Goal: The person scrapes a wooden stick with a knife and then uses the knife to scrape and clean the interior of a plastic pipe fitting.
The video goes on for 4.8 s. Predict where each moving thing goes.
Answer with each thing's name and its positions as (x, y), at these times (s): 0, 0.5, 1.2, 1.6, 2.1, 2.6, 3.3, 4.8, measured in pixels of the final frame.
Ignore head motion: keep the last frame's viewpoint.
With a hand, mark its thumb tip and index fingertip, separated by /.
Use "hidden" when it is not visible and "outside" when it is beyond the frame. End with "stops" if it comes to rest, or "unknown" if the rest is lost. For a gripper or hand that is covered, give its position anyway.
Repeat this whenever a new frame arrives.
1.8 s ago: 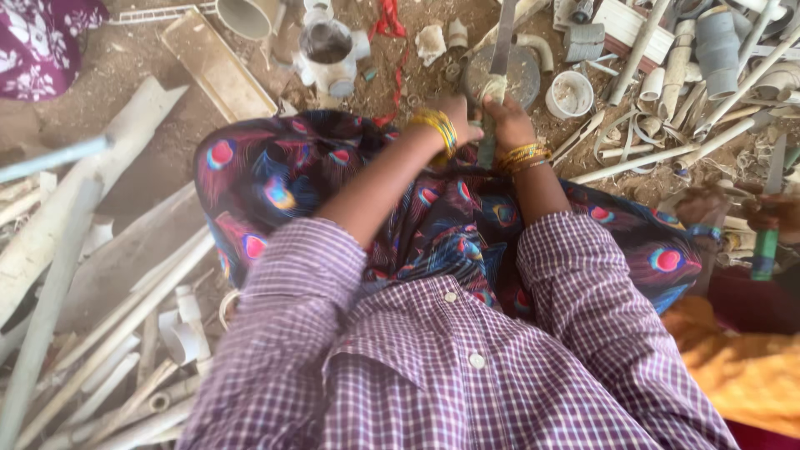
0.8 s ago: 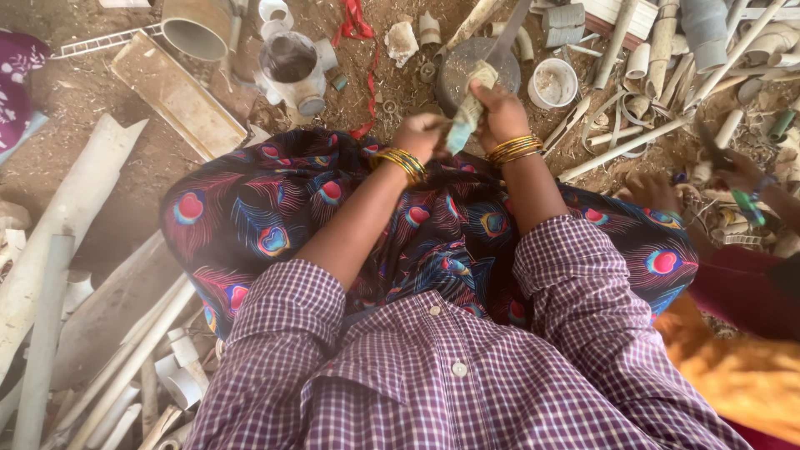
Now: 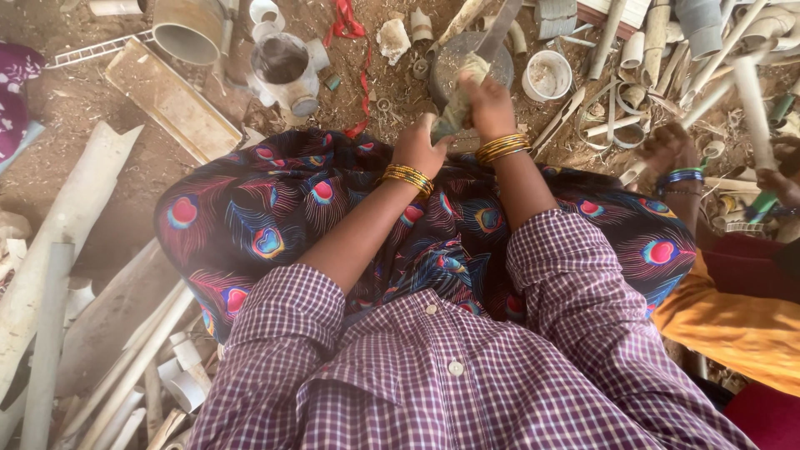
knife with a cloth-wrapped handle: (485, 50) (483, 66) (480, 60) (485, 62) (479, 80) (498, 60) (493, 76) (485, 71)
cream stick-like piece of split pipe: (462, 18) (462, 18) (462, 18) (462, 18) (462, 18) (462, 18) outside (440, 35)
left hand: (450, 137)/(437, 121) (457, 141)/(451, 135) (459, 145)/(450, 146) (458, 150)/(455, 141) (464, 148)/(461, 145) (434, 21)/(425, 9) (444, 0)/(440, 4) (403, 44)/(404, 59)
right hand: (464, 76)/(460, 93) (480, 78)/(463, 85) (462, 79)/(447, 94) (459, 91)/(461, 106) (464, 109)/(471, 125) (479, 93)/(482, 98) (472, 107)/(473, 113) (476, 95)/(476, 105)

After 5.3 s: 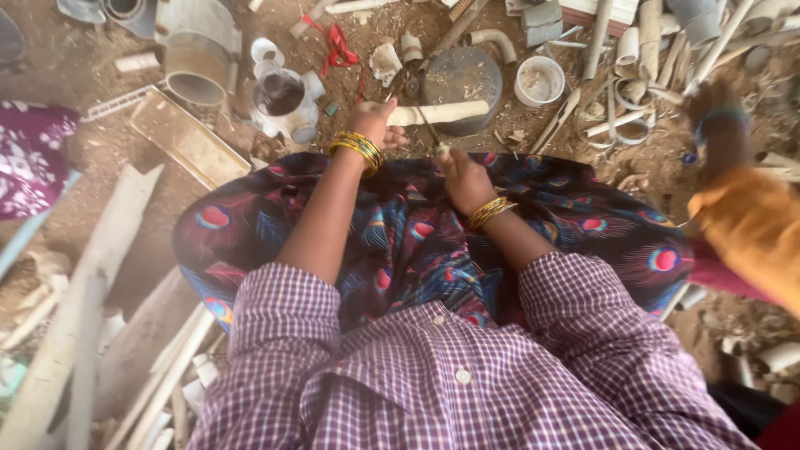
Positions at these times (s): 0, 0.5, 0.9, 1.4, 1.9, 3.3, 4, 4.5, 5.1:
knife with a cloth-wrapped handle: (432, 132) (434, 130) (447, 118) (462, 109) (441, 119) (474, 117) (470, 122) (465, 134) (465, 120)
left hand: (389, 98)/(396, 113) (365, 103)/(375, 111) (374, 106)/(381, 112) (390, 102)/(391, 109) (401, 117)/(389, 115) (372, 110)/(376, 118) (370, 106)/(367, 97) (369, 110)/(369, 102) (374, 110)/(371, 94)
right hand: (444, 155)/(448, 157) (442, 157)/(443, 161) (448, 148)/(450, 151) (464, 136)/(463, 131) (465, 146)/(467, 127) (469, 148)/(472, 152) (463, 150)/(466, 145) (461, 153)/(460, 164) (465, 140)/(467, 147)

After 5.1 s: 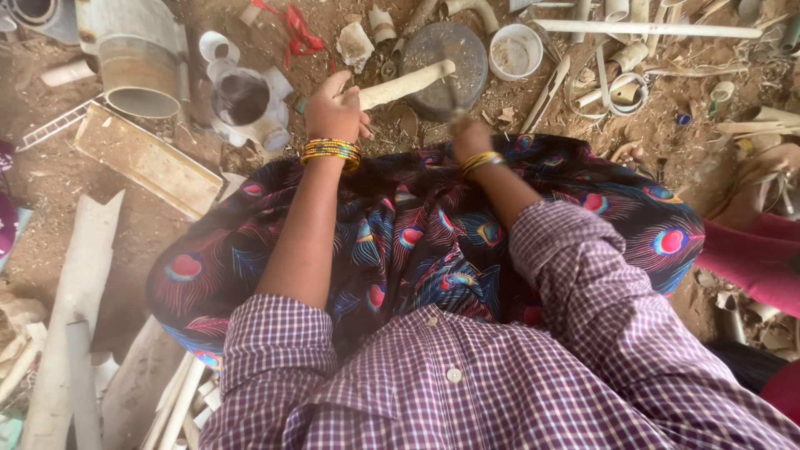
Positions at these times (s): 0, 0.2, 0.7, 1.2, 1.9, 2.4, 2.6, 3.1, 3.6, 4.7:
knife with a cloth-wrapped handle: (452, 100) (421, 107) (408, 111) (395, 115) (400, 102) (387, 104) (395, 83) (403, 101) (398, 109) (447, 80)
cream stick-like piece of split pipe: (398, 87) (399, 89) (398, 90) (396, 88) (396, 69) (395, 66) (394, 66) (402, 82) (402, 84) (410, 77)
left hand: (355, 91)/(351, 75) (362, 85)/(358, 66) (340, 71)/(362, 97) (329, 63)/(349, 103) (324, 60)/(350, 71) (327, 57)/(349, 74) (356, 77)/(347, 70) (357, 80)/(377, 103) (354, 85)/(357, 90) (366, 83)/(370, 81)
right hand: (453, 121)/(455, 128) (437, 131)/(440, 132) (410, 146)/(410, 154) (411, 152)/(412, 145) (401, 136)/(404, 128) (400, 136)/(399, 127) (400, 136)/(402, 126) (408, 140)/(406, 146) (405, 154)/(401, 147) (451, 118)/(451, 114)

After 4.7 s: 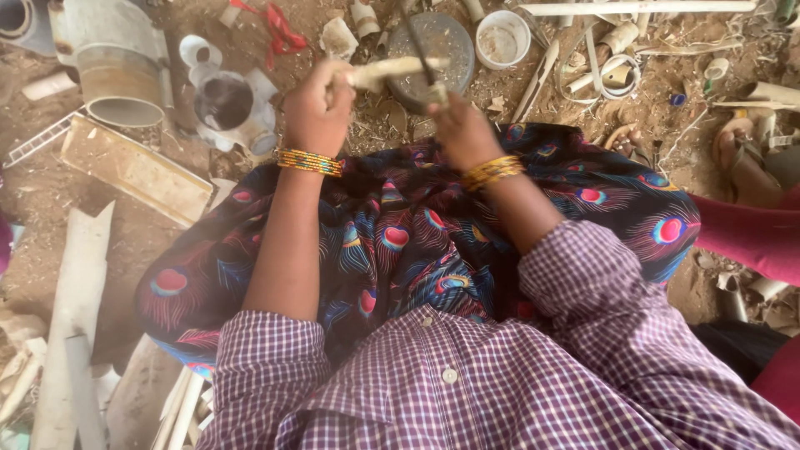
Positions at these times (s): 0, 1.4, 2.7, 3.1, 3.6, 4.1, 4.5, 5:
knife with a cloth-wrapped handle: (428, 70) (393, 141) (407, 134) (393, 148) (416, 139) (432, 133) (416, 141) (413, 142)
cream stick-like piece of split pipe: (388, 70) (358, 53) (373, 69) (371, 70) (369, 79) (366, 94) stops
left hand: (343, 79)/(347, 77) (317, 98)/(316, 64) (322, 104)/(339, 83) (323, 104)/(340, 84) (319, 101)/(334, 88) (309, 107)/(331, 99) (326, 112)/(331, 89) (327, 112)/(334, 91)
right hand: (434, 109)/(435, 105) (420, 174)/(413, 144) (434, 170)/(431, 146) (427, 170)/(420, 146) (446, 170)/(437, 144) (451, 169)/(450, 149) (439, 166)/(438, 145) (439, 172)/(436, 151)

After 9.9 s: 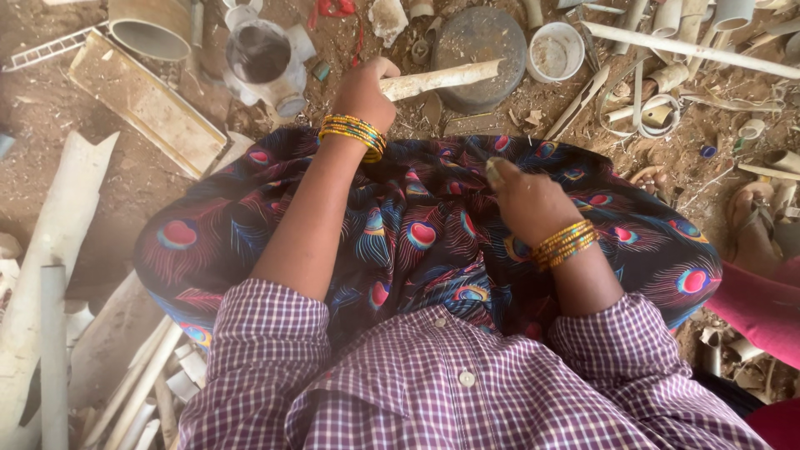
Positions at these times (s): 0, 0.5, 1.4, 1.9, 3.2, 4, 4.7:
knife with a cloth-wrapped handle: (478, 149) (476, 144) (477, 150) (484, 137) (508, 125) (481, 143) (490, 138)
left hand: (384, 96)/(395, 74) (386, 93)/(394, 74) (382, 84)/(387, 76) (384, 74)/(386, 77) (394, 75)/(392, 76) (381, 72)/(380, 73) (387, 74)/(388, 69)
right hand: (491, 179)/(495, 167) (491, 180)/(491, 168) (491, 181)/(495, 171) (497, 177)/(499, 165) (504, 159)/(504, 154) stops

